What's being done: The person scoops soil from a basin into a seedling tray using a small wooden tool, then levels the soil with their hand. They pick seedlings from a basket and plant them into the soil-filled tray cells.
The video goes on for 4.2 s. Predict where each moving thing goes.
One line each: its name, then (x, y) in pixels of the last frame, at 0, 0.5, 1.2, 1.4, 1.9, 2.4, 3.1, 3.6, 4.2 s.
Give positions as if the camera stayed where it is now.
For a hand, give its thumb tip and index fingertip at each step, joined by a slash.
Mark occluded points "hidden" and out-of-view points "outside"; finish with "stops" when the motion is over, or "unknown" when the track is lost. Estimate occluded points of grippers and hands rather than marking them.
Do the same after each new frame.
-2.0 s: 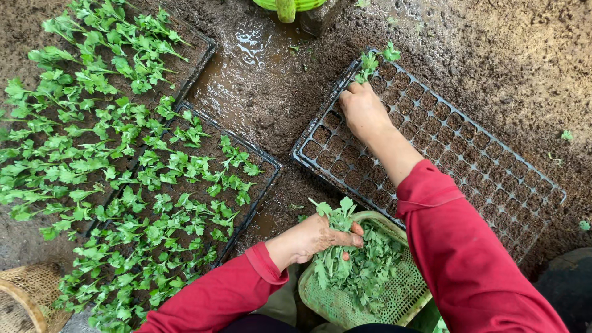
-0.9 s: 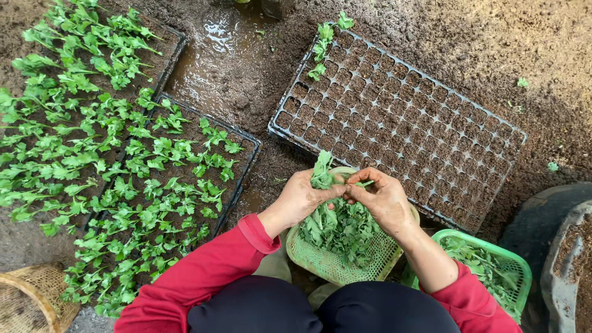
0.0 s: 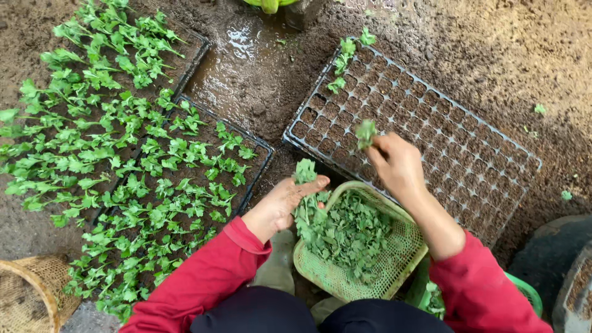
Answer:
bunch of green seedlings: (308, 196) (302, 190) (310, 184) (324, 183) (342, 201) (325, 206) (294, 186) (295, 182) (333, 190)
forked green seedling: (365, 134) (317, 88) (317, 96) stops
small green seedling: hidden hidden hidden hidden hidden hidden (323, 97) (310, 109) (309, 111)
left hand: (329, 180)/(328, 179) (316, 161)/(313, 167) (317, 161)/(313, 163) (330, 175)/(331, 175) (362, 201)/(362, 192) (351, 213)/(344, 202) (311, 170)/(309, 173) (306, 160)/(309, 170) (350, 178)/(346, 174)
right hand: (368, 152)/(369, 151) (324, 103)/(323, 98) (331, 142)/(329, 138) (335, 191)/(336, 185) (367, 204)/(369, 197) (393, 214)/(393, 201) (320, 111)/(325, 108) (313, 120)/(316, 115) (362, 194)/(362, 187)

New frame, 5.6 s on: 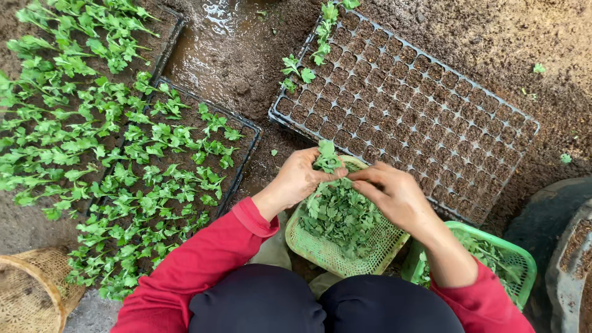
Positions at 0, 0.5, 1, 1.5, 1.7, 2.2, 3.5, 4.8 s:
bunch of green seedlings: (324, 173) (304, 171) (263, 167) (266, 167) (286, 166) (310, 170) (304, 130) (341, 161)
leafy green seedling: hidden (323, 175) (280, 86) (271, 102) stops
leafy green seedling: hidden hidden hidden hidden hidden (316, 151) (350, 5) (353, 2)
left hand: (348, 170)/(341, 163) (322, 155)/(320, 151) (273, 142)/(272, 147) (279, 141)/(278, 145) (297, 141)/(296, 145) (328, 147)/(324, 150) (309, 104)/(311, 114) (361, 144)/(353, 144)
right hand: (358, 184)/(354, 179) (340, 182)/(337, 185) (287, 101)/(291, 99) (281, 117)/(285, 106) (304, 156)/(304, 146) (352, 184)/(354, 181) (353, 25)/(357, 19) (370, 158)/(373, 157)

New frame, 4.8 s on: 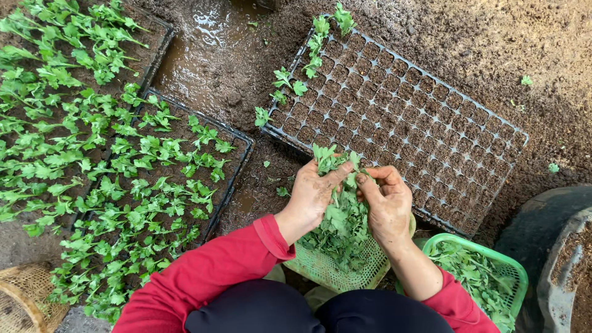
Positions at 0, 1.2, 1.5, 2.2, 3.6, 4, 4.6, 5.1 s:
bunch of green seedlings: (333, 180) (288, 156) (287, 155) (292, 163) (277, 159) (270, 144) (270, 137) (288, 161)
small green seedling: (355, 165) (340, 27) (337, 34) stops
small green seedling: hidden hidden hidden (344, 170) (348, 64) (324, 49) (320, 47) (317, 50)
left hand: (353, 163)/(344, 162) (297, 127)/(299, 136) (293, 127)/(295, 134) (309, 138)/(313, 141) (295, 144)/(299, 145) (284, 126)/(294, 130) (283, 117)/(293, 120) (306, 130)/(312, 143)
right hand: (362, 177)/(365, 176) (337, 45)/(341, 44) (330, 57)/(336, 52) (348, 184)/(346, 175) (352, 84)/(350, 82) (329, 61)/(331, 60) (324, 63)/(326, 58) (317, 152)/(320, 145)

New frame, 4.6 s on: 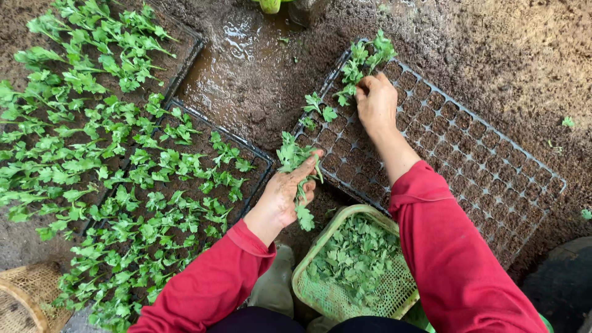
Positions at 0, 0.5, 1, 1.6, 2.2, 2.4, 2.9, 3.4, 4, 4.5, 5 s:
bunch of green seedlings: (298, 176) (317, 207) (334, 232) (298, 190) (325, 211) (337, 219) (334, 217) (334, 223) (310, 208) (301, 197) (310, 203)
leafy green seedling: hidden (345, 184) (362, 216) (347, 100) stops
small green seedling: hidden hidden hidden hidden hidden hidden (357, 199) (351, 200) (327, 185) (345, 108) (345, 114)
left hand: (315, 158)/(323, 159) (340, 178)/(344, 188) (362, 203)/(360, 220) (305, 163)/(313, 160) (350, 200)/(357, 186) (359, 214)/(356, 197) (360, 210)/(359, 203) (353, 208)/(352, 212) (329, 189)/(327, 194) (312, 179)/(321, 179) (328, 191)/(335, 188)
right hand: (357, 93)/(360, 88) (348, 198)/(351, 191) (367, 233)/(364, 223) (352, 110)/(357, 111) (334, 205)/(336, 196) (353, 204)/(354, 200) (364, 225)/(366, 219) (377, 237)/(380, 237) (336, 213)/(336, 207) (344, 122)/(346, 121) (330, 175)/(332, 165)

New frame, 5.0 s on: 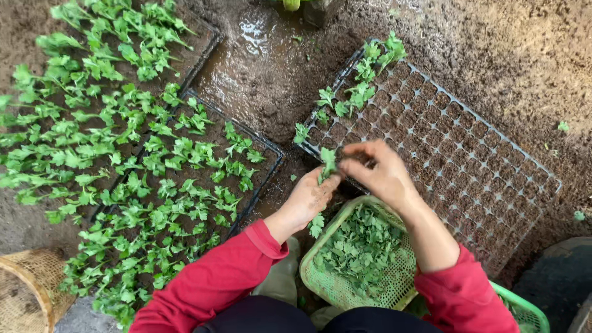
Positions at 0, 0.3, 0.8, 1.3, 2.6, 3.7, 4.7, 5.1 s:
bunch of green seedlings: (322, 188) (343, 217) (339, 215) (320, 202) (325, 212) (299, 208) (337, 200) (378, 228)
small green seedling: (327, 161) (378, 164) (339, 182) (330, 171) (327, 123) stops
leafy green seedling: hidden hidden hidden hidden (345, 181) (351, 134) (327, 140) (327, 140)
small green seedling: hidden hidden hidden hidden hidden hidden (356, 207) (413, 241)
left hand: (340, 176)/(346, 175) (360, 215)/(366, 218) (357, 185)/(354, 195) (334, 171)/(336, 177) (350, 194)/(351, 179) (306, 176)/(308, 171) (342, 178)/(349, 171) (395, 242)/(391, 235)
right hand: (343, 160)/(345, 151) (377, 172)/(373, 170) (376, 228)/(374, 227) (351, 183)/(348, 179) (356, 178)/(354, 176) (348, 158)/(350, 150) (371, 209)/(369, 204) (404, 246)/(403, 244)

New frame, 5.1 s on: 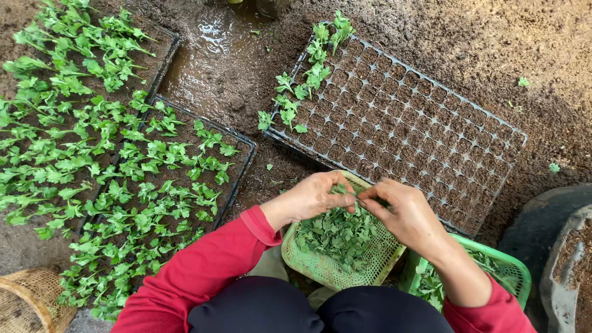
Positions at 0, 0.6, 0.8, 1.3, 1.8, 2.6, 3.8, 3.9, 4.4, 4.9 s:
bunch of green seedlings: (340, 192) (336, 190) (323, 172) (328, 156) (345, 184) hidden hidden hidden hidden hidden
small green seedling: (372, 199) (389, 51) (386, 51) (378, 52) (371, 53) stops
small green seedling: hidden hidden hidden hidden (354, 181) hidden (352, 61) stops
left hand: (356, 202)/(354, 198) (342, 197)/(349, 194) (325, 157)/(341, 159) (333, 165)/(332, 143) (348, 188)/(346, 153) (345, 236)/(355, 215) (352, 238)/(362, 222) (346, 233)/(361, 219) (399, 281)/(401, 251) (478, 318)/(468, 290)
right hand: (363, 205)/(363, 203) (379, 55)/(378, 53) (365, 37)/(367, 36) (360, 48)/(362, 42) (357, 180)/(351, 172) (361, 50)/(367, 51) (354, 73)/(356, 48) (423, 95)/(421, 75) outside outside

